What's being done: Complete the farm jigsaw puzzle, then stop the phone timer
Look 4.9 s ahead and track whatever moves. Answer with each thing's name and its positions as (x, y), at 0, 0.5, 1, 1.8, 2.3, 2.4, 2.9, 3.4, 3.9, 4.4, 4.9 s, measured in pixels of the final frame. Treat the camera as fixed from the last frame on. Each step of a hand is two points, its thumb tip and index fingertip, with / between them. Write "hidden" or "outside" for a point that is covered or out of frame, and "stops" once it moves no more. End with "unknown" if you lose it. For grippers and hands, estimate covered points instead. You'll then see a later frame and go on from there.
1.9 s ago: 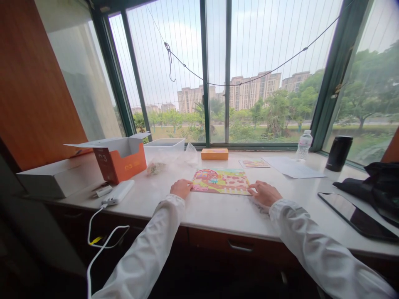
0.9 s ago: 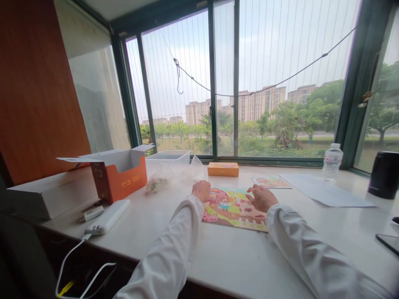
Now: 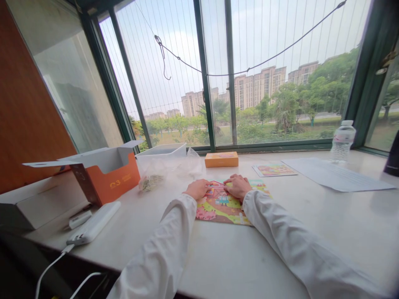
left hand: (211, 189)/(213, 185) (204, 186)/(205, 180) (205, 187)/(206, 184) (205, 186)/(205, 184) (205, 186)/(206, 184) (204, 185)/(206, 183) (200, 188)/(201, 183) (200, 194)/(201, 190) stops
right hand: (225, 187)/(224, 184) (224, 187)/(222, 185) (214, 186)/(216, 184) (244, 188)/(243, 185) (261, 191)/(261, 186) (264, 191)/(263, 187) (256, 189)/(255, 187) (198, 202)/(199, 198) (228, 201)/(229, 197) (274, 203)/(274, 199) (213, 209)/(215, 206)

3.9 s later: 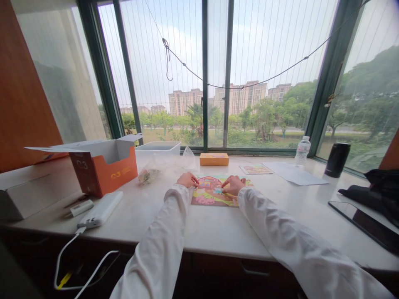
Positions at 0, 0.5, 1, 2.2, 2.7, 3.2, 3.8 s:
right hand: (222, 192)/(222, 189) (256, 192)/(256, 190) (211, 197)/(212, 195) (262, 203)/(261, 202) (270, 205)/(268, 201) (302, 220)/(304, 224) (306, 215)/(304, 223)

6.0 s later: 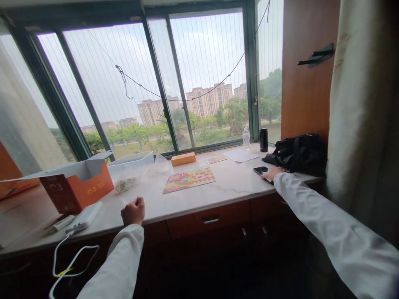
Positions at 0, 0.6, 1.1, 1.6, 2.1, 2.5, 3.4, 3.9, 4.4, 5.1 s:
black smartphone: (263, 174) (260, 216) (254, 289) outside outside outside outside outside outside (249, 296)
left hand: (141, 199)/(142, 207) (181, 234)/(180, 250) (234, 268)/(235, 267) (232, 270)/(245, 281) (230, 266)/(244, 275) (230, 266)/(244, 272) (229, 266)/(244, 275) (229, 267)/(244, 275) (228, 269)/(243, 272) (227, 264)/(241, 266)

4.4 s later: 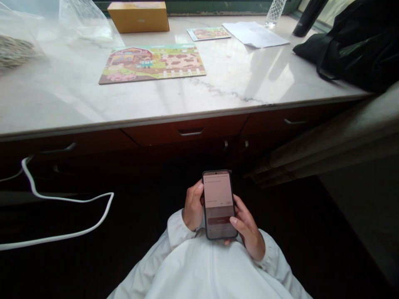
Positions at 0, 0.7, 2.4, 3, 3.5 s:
left hand: (201, 183)/(216, 183) (201, 181)/(215, 180) (190, 181)/(209, 181) stops
right hand: (231, 216)/(226, 193) (231, 214)/(226, 190) (232, 204)/(224, 186) unknown

